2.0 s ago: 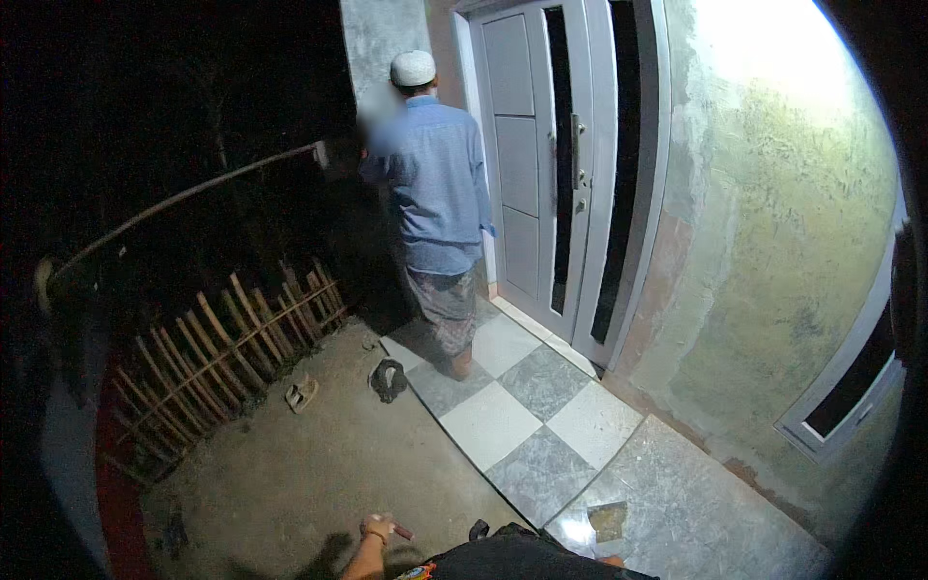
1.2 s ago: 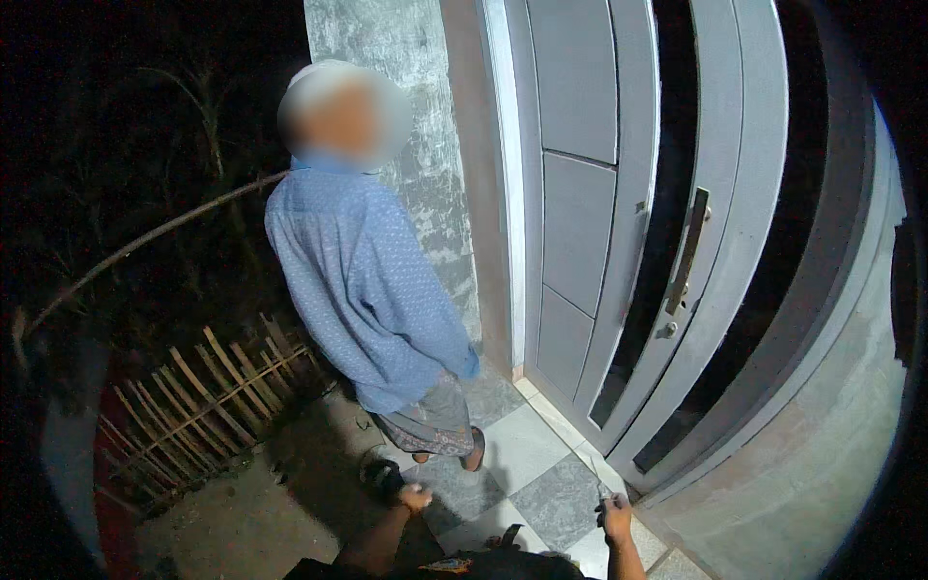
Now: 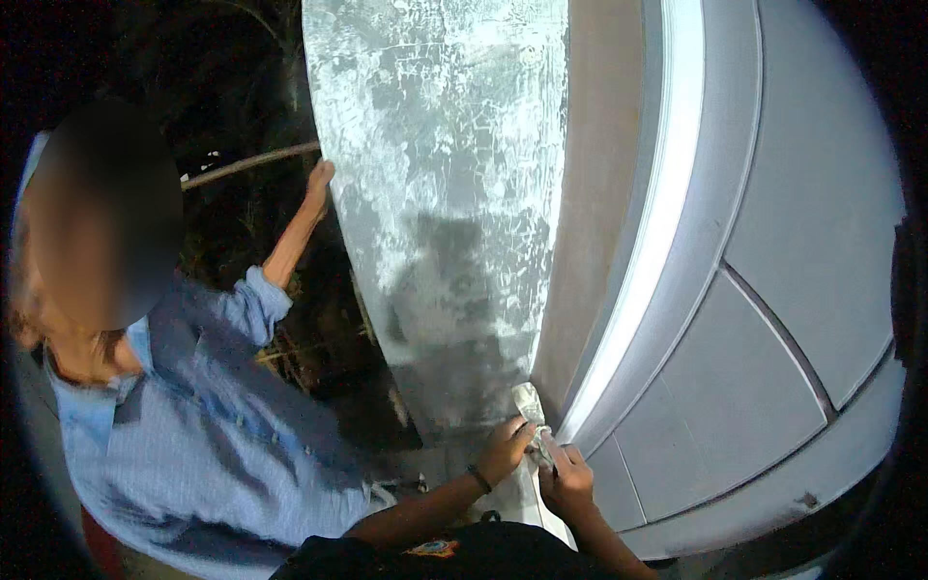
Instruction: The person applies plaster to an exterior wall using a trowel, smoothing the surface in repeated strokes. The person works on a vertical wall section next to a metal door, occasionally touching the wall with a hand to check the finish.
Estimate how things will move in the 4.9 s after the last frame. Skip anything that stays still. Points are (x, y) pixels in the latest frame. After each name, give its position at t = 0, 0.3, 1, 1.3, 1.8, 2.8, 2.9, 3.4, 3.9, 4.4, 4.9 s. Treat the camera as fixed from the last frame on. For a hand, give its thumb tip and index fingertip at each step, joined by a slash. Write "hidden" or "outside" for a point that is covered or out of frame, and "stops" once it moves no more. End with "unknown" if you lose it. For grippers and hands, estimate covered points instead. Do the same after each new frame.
metal putty knife (trowel): (538, 429) (527, 294) (509, 211) (507, 210) (511, 210) (491, 235) (494, 234) (489, 224) (498, 206) (561, 185) (564, 172)
left hand: (533, 431)/(531, 429) (528, 315)/(531, 310) (507, 214)/(519, 217) (507, 214)/(522, 211) (509, 215)/(527, 215) (490, 240)/(508, 240) (489, 239)/(507, 239) (487, 227)/(508, 227) (491, 214)/(508, 214) (485, 275)/(493, 264) (500, 279)/(509, 272)
right hand: (544, 465)/(547, 438) (530, 334)/(535, 306) (508, 239)/(514, 215) (503, 236)/(508, 210) (509, 240)/(514, 214) (487, 261)/(494, 233) (490, 264)/(498, 240) (485, 251)/(490, 223) (493, 242)/(499, 217) (556, 215)/(567, 199) (562, 203)/(570, 188)

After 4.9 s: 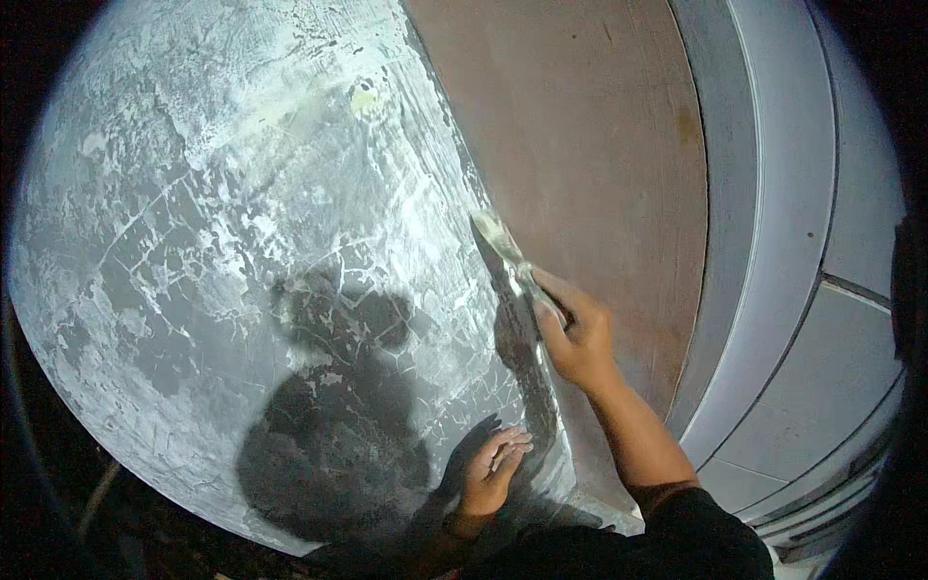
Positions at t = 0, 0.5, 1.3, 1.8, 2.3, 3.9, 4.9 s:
metal putty knife (trowel): (518, 267) (507, 247) (485, 185) (435, 123) (418, 82) (421, 139) (469, 342)
left hand: (518, 451)/(517, 430) (522, 452)/(524, 431) (516, 444)/(519, 443) (487, 428)/(480, 415) (485, 431)/(477, 418) (501, 456)/(500, 446) (243, 542)/(232, 514)
right hand: (547, 316)/(542, 285) (533, 288)/(529, 255) (518, 228)/(506, 195) (464, 154)/(456, 112) (464, 116)/(449, 87) (477, 200)/(460, 154) (486, 367)/(484, 331)

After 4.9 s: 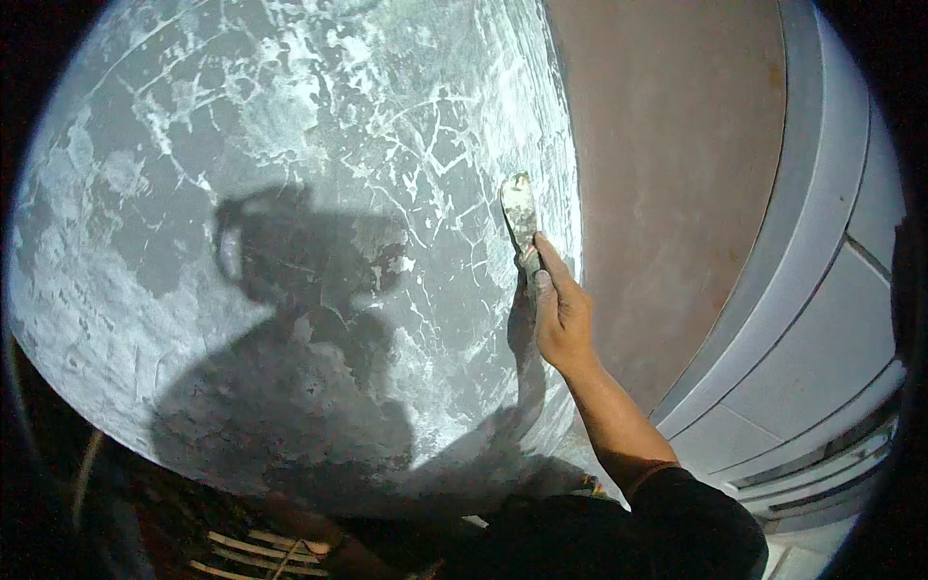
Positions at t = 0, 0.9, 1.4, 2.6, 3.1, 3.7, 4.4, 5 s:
metal putty knife (trowel): (526, 246) (565, 213) (551, 409) (571, 317) (552, 391) (526, 423) (51, 417) (69, 398)
left hand: (250, 504)/(234, 469) (254, 485)/(250, 447) (249, 487)/(246, 444) (253, 493)/(243, 454) (276, 487)/(254, 444) (364, 477)/(286, 446) (407, 489)/(316, 434) (391, 504)/(307, 438)
right hand: (544, 275)/(544, 236) (575, 272)/(588, 223) (560, 426)/(559, 397) (584, 330)/(587, 285) (569, 401)/(563, 370) (546, 464)/(536, 427) (132, 563)/(103, 462) (99, 475)/(81, 432)

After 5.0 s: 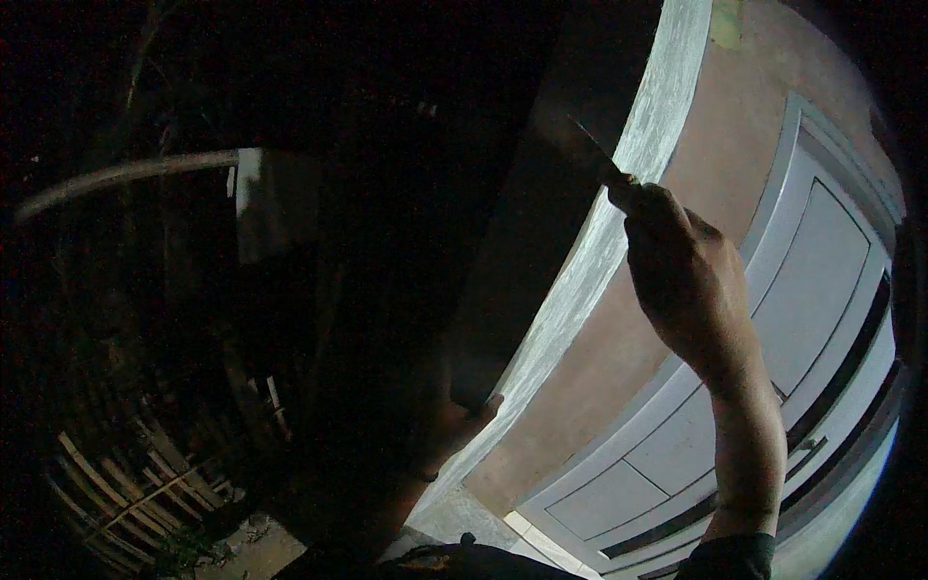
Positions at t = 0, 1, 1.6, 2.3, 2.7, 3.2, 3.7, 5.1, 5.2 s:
metal putty knife (trowel): (615, 177) (596, 430) (440, 460) (423, 450) (436, 445) (425, 437) (463, 411) (465, 451) (484, 433)
left hand: (501, 402)/(448, 332) (490, 375)/(433, 301) (403, 427)/(417, 421) (432, 425)/(439, 445) (444, 424)/(444, 445) (445, 414)/(444, 438) (449, 391)/(468, 406) (471, 389)/(447, 314) (471, 385)/(446, 310)
right hand: (638, 225)/(631, 202) (601, 456)/(586, 444) (414, 487)/(425, 470) (396, 474)/(429, 462) (398, 472)/(422, 460) (398, 458)/(438, 447) (425, 458)/(455, 438) (459, 476)/(473, 460) (472, 458)/(484, 445)

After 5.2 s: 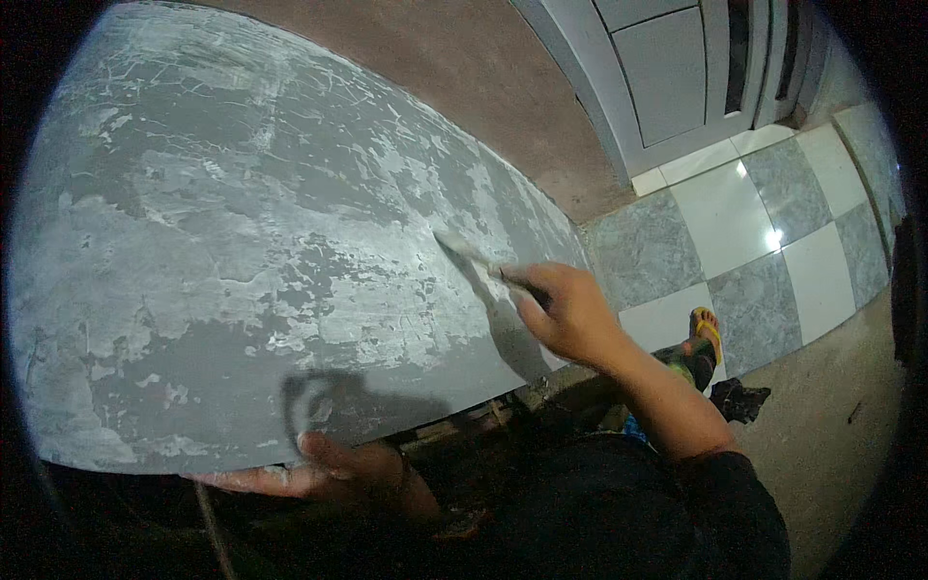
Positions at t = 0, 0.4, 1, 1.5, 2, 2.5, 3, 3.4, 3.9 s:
metal putty knife (trowel): (489, 265) (553, 303) (386, 281) (407, 267) (394, 258) (361, 263) (393, 303) (347, 327) (280, 331)
left hand: (297, 432)/(183, 462) (353, 418)/(269, 453) (443, 394)/(359, 379) (382, 291)/(397, 258) (374, 260)/(375, 267) (329, 292)/(355, 251) (357, 315)/(367, 300) (360, 325)/(364, 323) (250, 378)/(258, 345)
right hand: (524, 302)/(511, 272) (579, 310)/(563, 292) (485, 289)/(422, 238) (486, 261)/(483, 278) (462, 253)/(470, 275) (451, 257)/(437, 281) (472, 290)/(439, 312) (444, 327)/(418, 354) (372, 328)/(401, 343)

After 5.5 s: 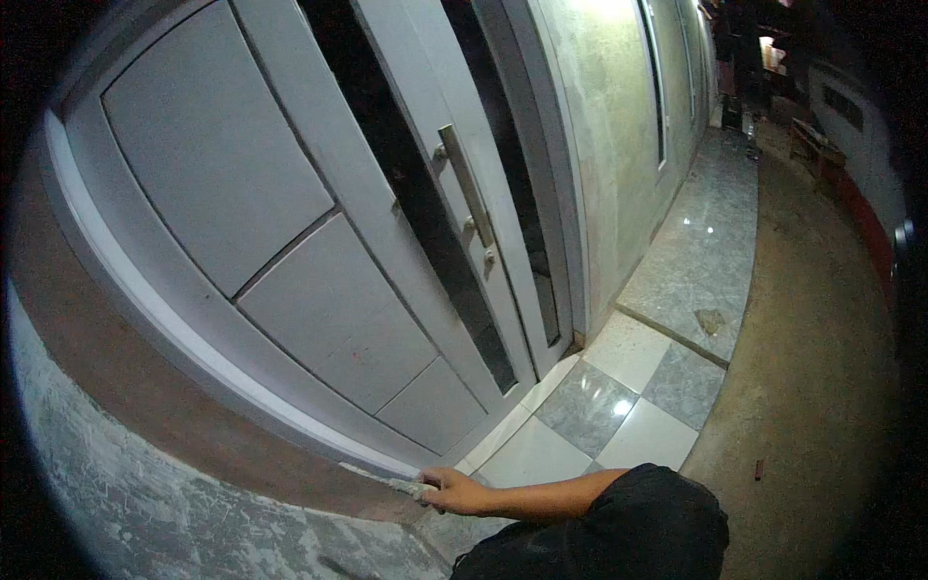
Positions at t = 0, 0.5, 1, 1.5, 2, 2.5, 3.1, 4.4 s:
metal putty knife (trowel): (402, 486) (447, 429) (472, 414) (651, 351) (732, 255) (741, 206) (728, 148) (747, 107)
right hand: (414, 496)/(414, 494) (458, 439)/(462, 443) (483, 428)/(484, 429) (650, 349)/(647, 350) (734, 268)/(733, 270) (741, 206)/(740, 208) (730, 154)/(729, 155) (749, 109)/(749, 113)

